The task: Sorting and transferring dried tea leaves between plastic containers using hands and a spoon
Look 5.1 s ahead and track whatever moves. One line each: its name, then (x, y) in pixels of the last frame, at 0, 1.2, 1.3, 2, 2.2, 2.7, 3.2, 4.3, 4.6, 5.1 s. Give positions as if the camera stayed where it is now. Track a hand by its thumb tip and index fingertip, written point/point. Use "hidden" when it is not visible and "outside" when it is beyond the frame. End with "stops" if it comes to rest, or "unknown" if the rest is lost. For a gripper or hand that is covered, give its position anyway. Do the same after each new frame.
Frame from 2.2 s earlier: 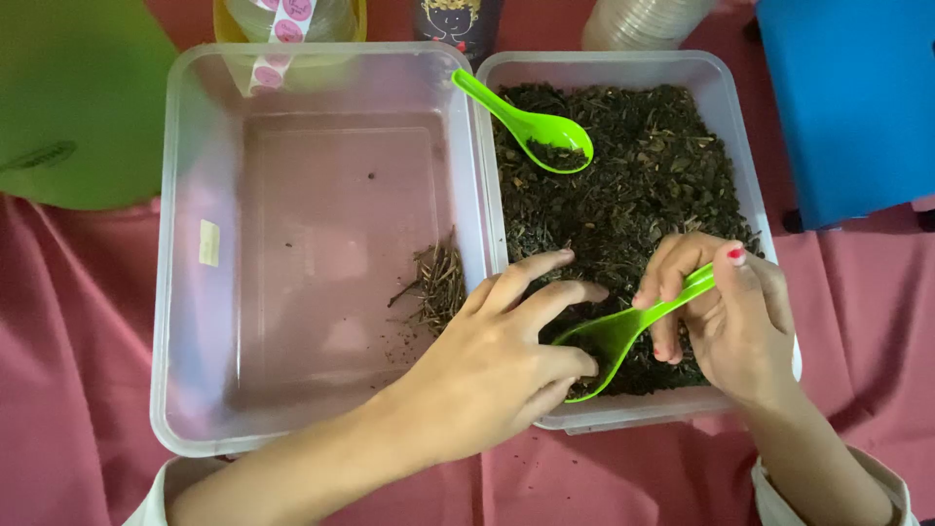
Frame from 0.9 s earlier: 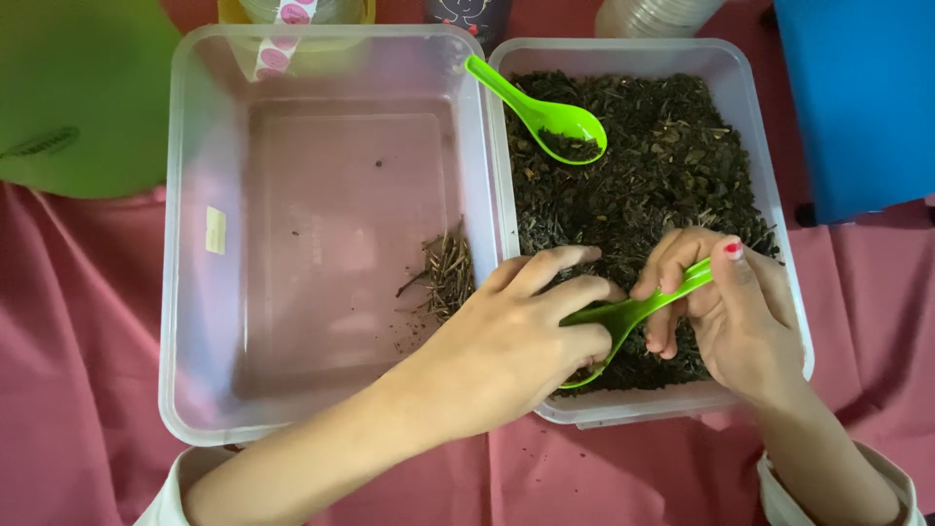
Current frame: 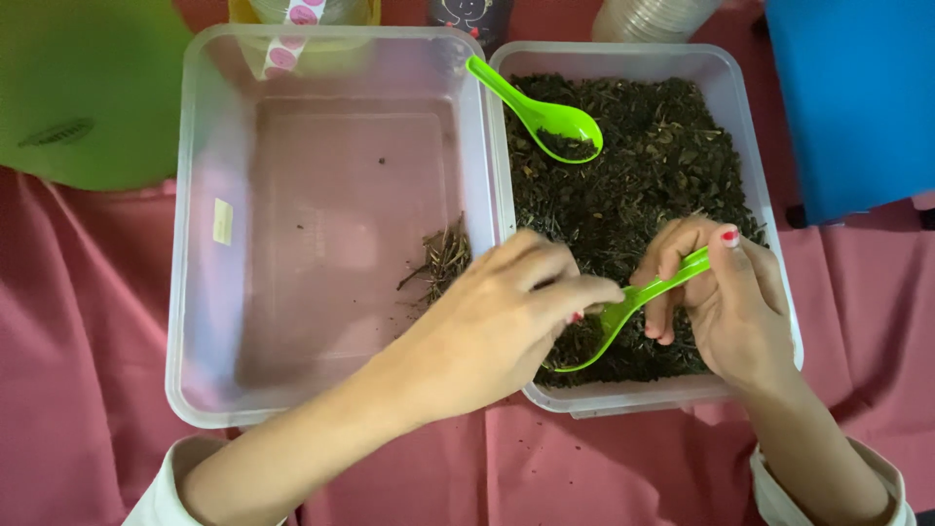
green plastic soup spoon: (627, 304) (638, 278) (641, 275) (660, 257) (644, 228) (654, 302) (667, 297) (654, 293) (669, 293) (664, 296)
left hand: (569, 308)/(610, 293) (484, 249)/(497, 231) (493, 256)/(509, 237) (517, 266)/(523, 275) (507, 264)/(521, 265) (509, 265)/(525, 250) (520, 302)/(545, 283) (553, 325)/(561, 324) (570, 345)/(584, 325) (570, 361)/(582, 344)
right hand: (720, 226)/(661, 286) (753, 247)/(687, 270) (754, 262)/(686, 277) (660, 350)/(663, 331) (680, 298)/(648, 266) (742, 344)/(692, 330) (739, 354)/(703, 344) (741, 231)/(697, 271) (786, 223)/(728, 268) (783, 220)/(725, 268)

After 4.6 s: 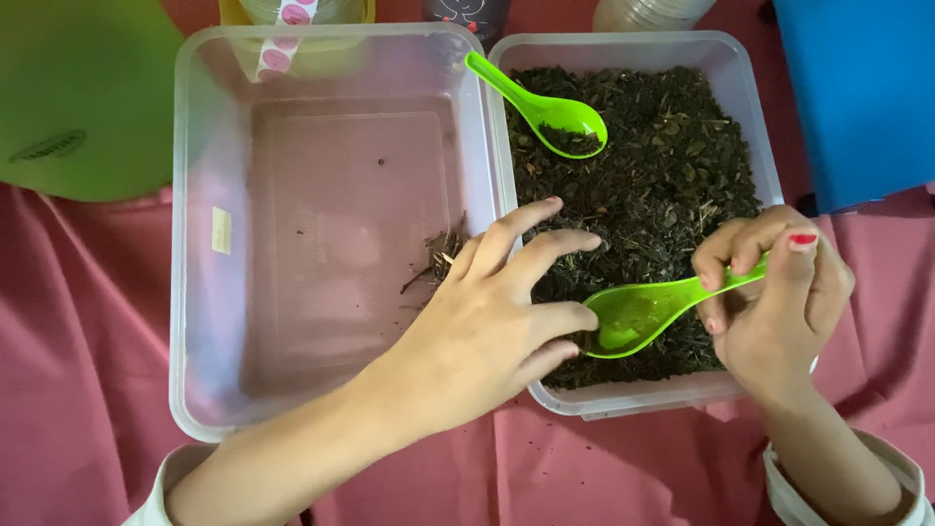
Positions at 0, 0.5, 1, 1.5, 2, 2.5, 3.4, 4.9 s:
green plastic soup spoon: (675, 297) (670, 300) (671, 299) (667, 299) (673, 303) (671, 306) (631, 321) (714, 303)
left hand: (574, 352)/(587, 332) (575, 369)/(586, 352) (605, 344)/(601, 355) (467, 264)/(455, 277) (574, 373)/(602, 341) (571, 383)/(602, 341) (507, 289)/(546, 195) (530, 294)/(561, 246)
right hand: (797, 224)/(736, 270) (794, 220)/(732, 270) (789, 221)/(728, 271) (786, 223)/(729, 275) (789, 224)/(731, 274) (787, 223)/(730, 279) (685, 342)/(677, 345) (722, 329)/(738, 329)

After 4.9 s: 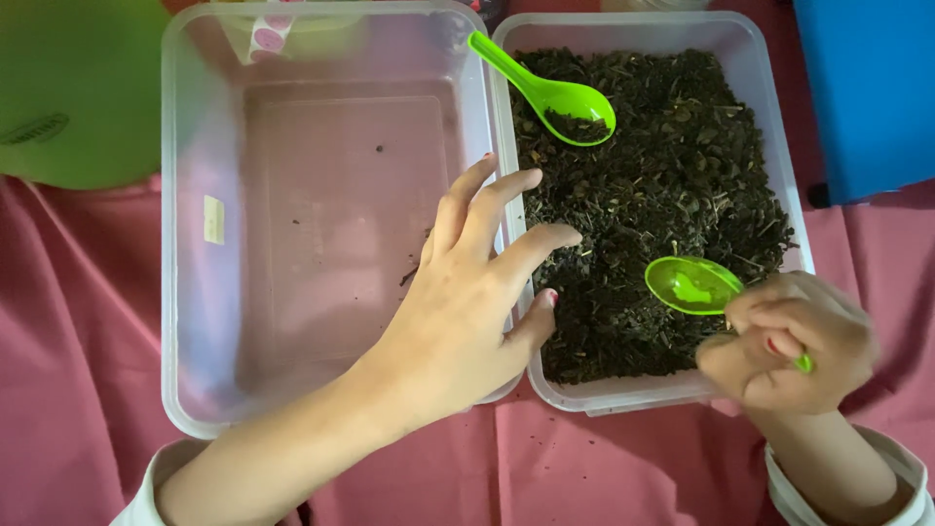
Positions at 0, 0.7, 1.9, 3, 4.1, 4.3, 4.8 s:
green plastic soup spoon: (726, 300) (675, 286) (674, 262) (692, 274) (680, 278) stops
left hand: (537, 292)/(571, 242) (544, 302)/(575, 250) (547, 303)/(574, 255) (599, 362)/(608, 338) (596, 349)/(587, 353) (600, 348)/(591, 345) (593, 353)/(586, 357)
right hand: (733, 327)/(750, 327) (706, 290)/(687, 272) (756, 202)/(721, 226) (784, 196)/(747, 224) (767, 209)/(729, 231) stops

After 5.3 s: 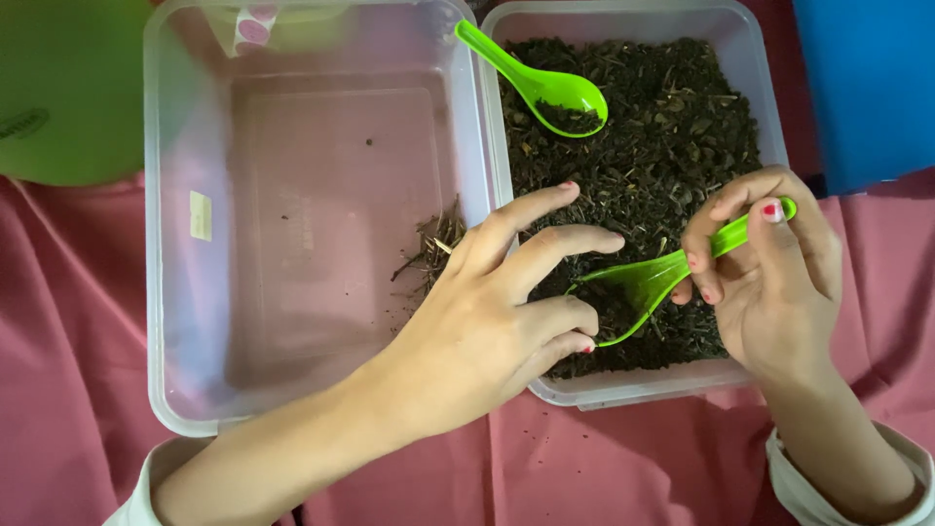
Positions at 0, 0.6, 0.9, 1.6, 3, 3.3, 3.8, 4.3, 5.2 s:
green plastic soup spoon: (673, 267) (669, 271) (667, 272) (661, 271) (633, 280) (678, 245) (628, 282) (596, 342) (653, 276)
left hand: (594, 337)/(579, 338) (452, 249)/(480, 256) (424, 264)/(434, 275) (435, 273)/(441, 289) (511, 242)/(523, 216) (514, 249)/(528, 228) (523, 256)/(540, 231) (530, 262)/(544, 242) (538, 273)/(556, 258)
right hand: (760, 198)/(720, 220) (761, 201)/(723, 222) (756, 203)/(718, 223) (744, 201)/(716, 223) (669, 260)/(653, 286) (724, 269)/(683, 267) (661, 273)/(650, 275) (637, 356)/(607, 353) (681, 301)/(648, 305)

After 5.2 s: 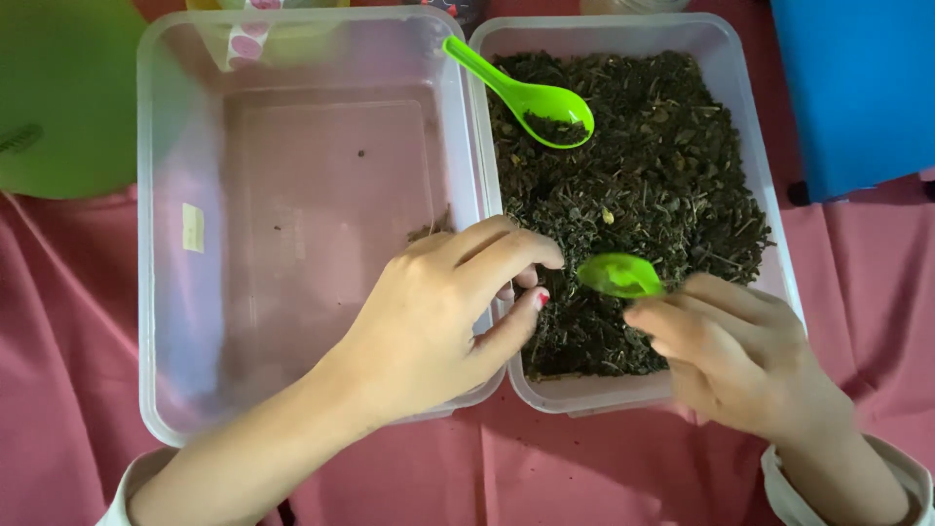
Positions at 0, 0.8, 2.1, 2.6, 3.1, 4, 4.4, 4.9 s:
green plastic soup spoon: (643, 288) (596, 303) (608, 290) (615, 343) (609, 318) (613, 313) (622, 293) (646, 281)
left hand: (529, 286)/(546, 271) (530, 292)/(546, 284) (528, 300)/(559, 300) (543, 290)/(562, 283) (544, 299)/(555, 296) (516, 345)/(555, 359) (537, 332)/(558, 327) (537, 333)/(555, 311)
right hand: (670, 311)/(638, 316) (636, 297)/(597, 289) (657, 253)/(632, 272) (650, 413)/(653, 406) (632, 348)/(627, 341) (647, 268)/(635, 296) (681, 252)/(650, 276) (726, 259)/(684, 269)

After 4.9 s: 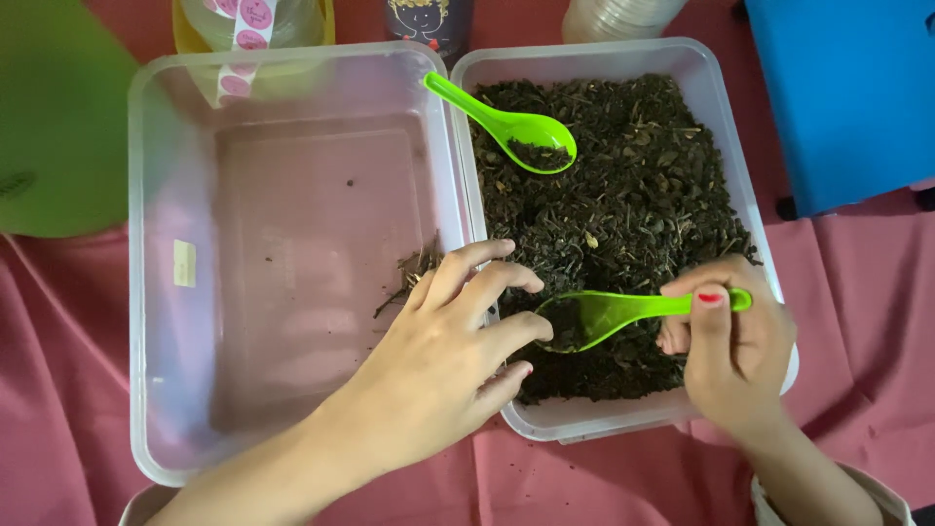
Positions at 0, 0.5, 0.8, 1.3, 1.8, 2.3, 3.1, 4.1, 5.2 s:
green plastic soup spoon: (631, 308) (648, 274) (714, 201) (690, 224) (651, 244) (729, 190) (707, 198) (707, 215) (681, 221)
right hand: (707, 287)/(668, 295) (676, 327)/(658, 339) (728, 253)/(706, 237) (695, 263)/(678, 253) (651, 299)/(633, 295) (720, 250)/(710, 215) (703, 274)/(696, 224) (712, 272)/(701, 226) (699, 262)/(687, 222)

